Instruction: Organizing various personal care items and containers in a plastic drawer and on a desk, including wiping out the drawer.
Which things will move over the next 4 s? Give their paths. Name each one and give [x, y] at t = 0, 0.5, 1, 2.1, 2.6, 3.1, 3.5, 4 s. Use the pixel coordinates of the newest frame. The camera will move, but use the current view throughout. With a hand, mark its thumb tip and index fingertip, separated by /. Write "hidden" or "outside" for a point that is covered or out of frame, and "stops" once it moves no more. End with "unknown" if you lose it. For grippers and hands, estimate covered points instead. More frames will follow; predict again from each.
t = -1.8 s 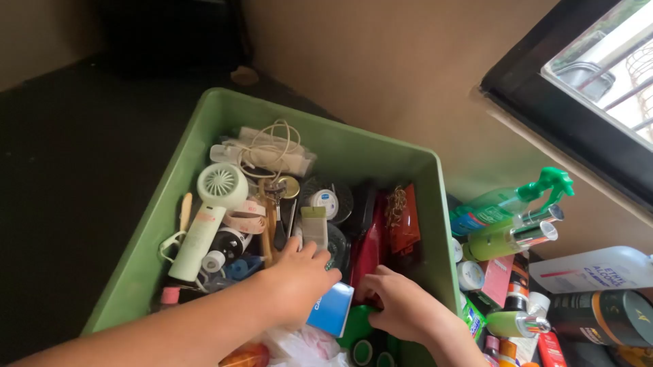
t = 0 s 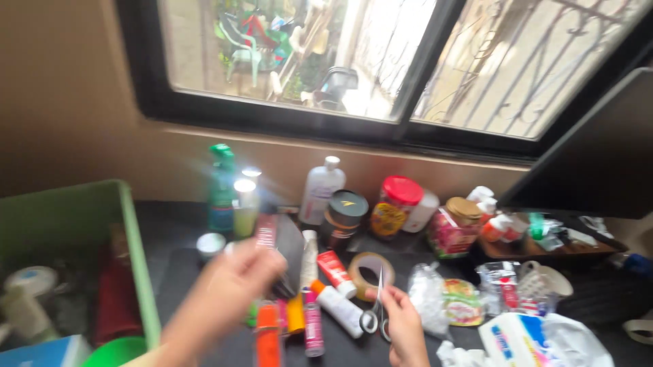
flat black pouch: [288, 255] hidden hidden hidden hidden hidden hidden [310, 326]
clear phone case: hidden hidden hidden hidden hidden [120, 239] [110, 234] [50, 194]
orange packet with gold chain: [95, 238] [95, 238] [95, 238] [95, 238] [106, 243] [103, 255] hidden hidden

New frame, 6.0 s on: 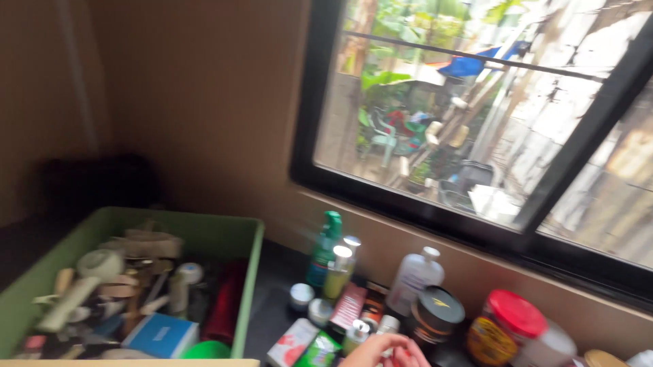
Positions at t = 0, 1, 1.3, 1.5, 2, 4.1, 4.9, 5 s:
red zippered pencil case: [225, 300] [230, 269] [223, 259] [213, 255] [188, 269] outside hidden hidden
cut-glass bowl: [192, 276] [192, 276] [192, 276] [192, 276] [192, 276] [192, 276] [209, 288] [210, 288]
left hand: [390, 359]/[396, 333] [208, 273]/[207, 277] [210, 274]/[211, 271] [211, 269]/[213, 269] [221, 243]/[221, 238] [354, 319]/[357, 286] [184, 276]/[181, 263] [184, 276]/[180, 264]
right hand: [394, 344]/[396, 330] [219, 306]/[229, 275] [209, 305]/[223, 262] [193, 297]/[218, 255] [185, 242]/[202, 230] outside/[452, 351] [198, 273]/[215, 264] [203, 274]/[217, 270]

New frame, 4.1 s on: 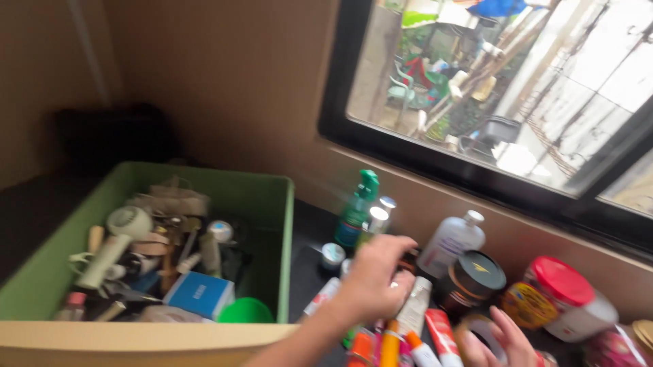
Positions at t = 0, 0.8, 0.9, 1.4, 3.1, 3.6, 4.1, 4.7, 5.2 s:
red zippered pencil case: [543, 360] hidden hidden hidden outside stops
cut-glass bowl: [223, 234] [216, 229] [217, 228] [221, 226] outside outside stops
cut-glass lid: hidden hidden hidden hidden hidden [404, 291] outside outside outside
small round white tin with blue label: [219, 231] [219, 231] [219, 231] [222, 227] outside outside outside outside outside
left hand: [408, 280]/[411, 246] [216, 229]/[211, 216] [216, 229]/[211, 217] [211, 225]/[212, 217] unknown
right hand: [473, 335]/[497, 313] [230, 226]/[245, 218] [234, 227]/[247, 224] [240, 230]/[247, 233] outside outside outside outside outside

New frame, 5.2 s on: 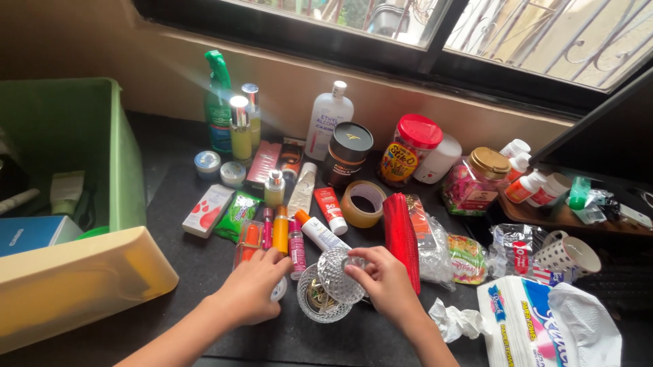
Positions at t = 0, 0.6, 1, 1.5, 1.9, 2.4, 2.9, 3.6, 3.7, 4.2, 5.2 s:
cut-glass bowl: [324, 295] [323, 294] [327, 295] [326, 279] hidden hidden hidden [308, 276] stops
cut-glass lid: [342, 273] [324, 287] [328, 289] [316, 273] stops
pale green cosmetic tube: [65, 192] [65, 192] [65, 192] [65, 192] [65, 192] [38, 206] [71, 201] [250, 148] [298, 195] [290, 238] hidden
slim white cosmetic stick: [18, 201] [18, 201] [18, 201] [18, 201] [18, 201] hidden hidden [167, 158] [228, 191] hidden hidden
left hand: [275, 305]/[291, 267] [313, 327]/[317, 251] [323, 330]/[320, 250] [314, 309]/[313, 231] [84, 208]/[61, 138] [21, 217]/[24, 208] [34, 209]/[39, 211] [138, 140]/[130, 111] [216, 191]/[208, 162] [270, 237]/[267, 215] outside
right hand: [348, 269]/[350, 256] [325, 290]/[324, 269] [324, 296]/[324, 271] [317, 296]/[343, 235] [155, 205]/[192, 120] outside [28, 225]/[33, 212] [205, 166]/[218, 152] [261, 211]/[270, 196] [276, 263]/[281, 235] outside

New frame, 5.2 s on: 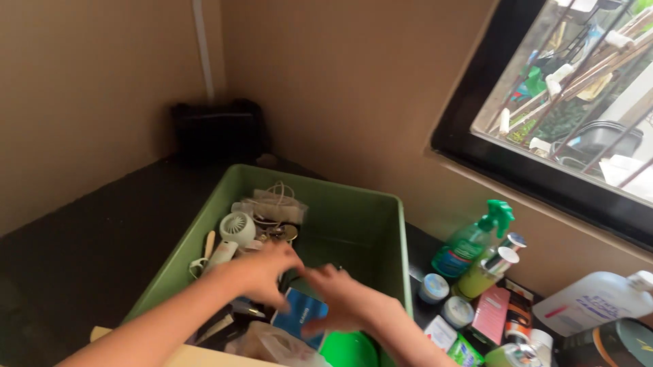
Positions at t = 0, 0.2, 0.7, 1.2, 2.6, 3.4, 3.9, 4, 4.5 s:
blue Casio box: [301, 314] [301, 315] [308, 287] [414, 271] outside [552, 363] stops
round bright green container: [348, 350] [348, 350] [348, 350] [348, 350] [348, 350] [348, 350] [341, 342] [342, 343] [354, 320]
black cord loop: [318, 286] [318, 286] [318, 286] [318, 286] [318, 286] [318, 286] [319, 295] [318, 300] [337, 256]
left hand: [283, 308]/[300, 265] [278, 334]/[311, 280] [291, 312]/[320, 254] [418, 297]/[424, 219] outside/[593, 338] [328, 280]/[320, 246] [328, 304]/[322, 260] [330, 308]/[322, 268] [346, 247]/[340, 242]
right hand: [309, 331]/[306, 267] [303, 359]/[313, 297] [312, 309]/[309, 264] [446, 297]/[443, 242] outside [335, 288]/[342, 262] [334, 351]/[337, 323] [339, 349]/[334, 322] [353, 316]/[344, 288]

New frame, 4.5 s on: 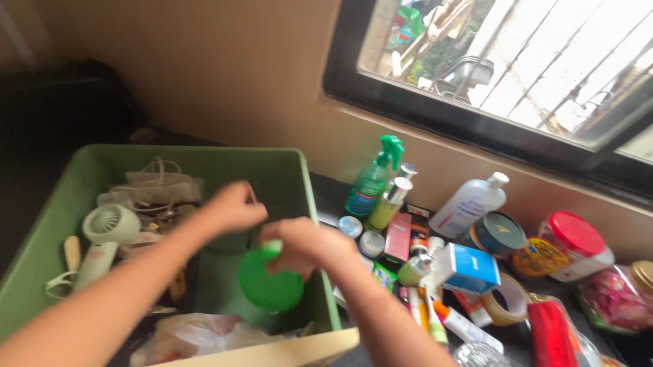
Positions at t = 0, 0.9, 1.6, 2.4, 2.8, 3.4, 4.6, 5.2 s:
round bright green container: [271, 278] [353, 319] [352, 340] stops
black cord loop: [251, 219] hidden [355, 267] stops
white plastic bag with contents: [204, 337] [204, 337] [204, 337] [204, 337] [169, 321] [200, 241] [525, 340] outside
left hand: [260, 208]/[253, 204] [394, 245]/[381, 236] [377, 219]/[365, 189] [111, 242]/[121, 195] [158, 325]/[203, 275] [191, 267]/[210, 252] outside/[457, 350] outside
right hand: [272, 275]/[259, 250] [353, 333]/[353, 326] [360, 323]/[367, 299] [175, 339]/[192, 291] [197, 338]/[202, 320] [207, 217]/[198, 211] [589, 310]/[570, 287] outside/[623, 287]

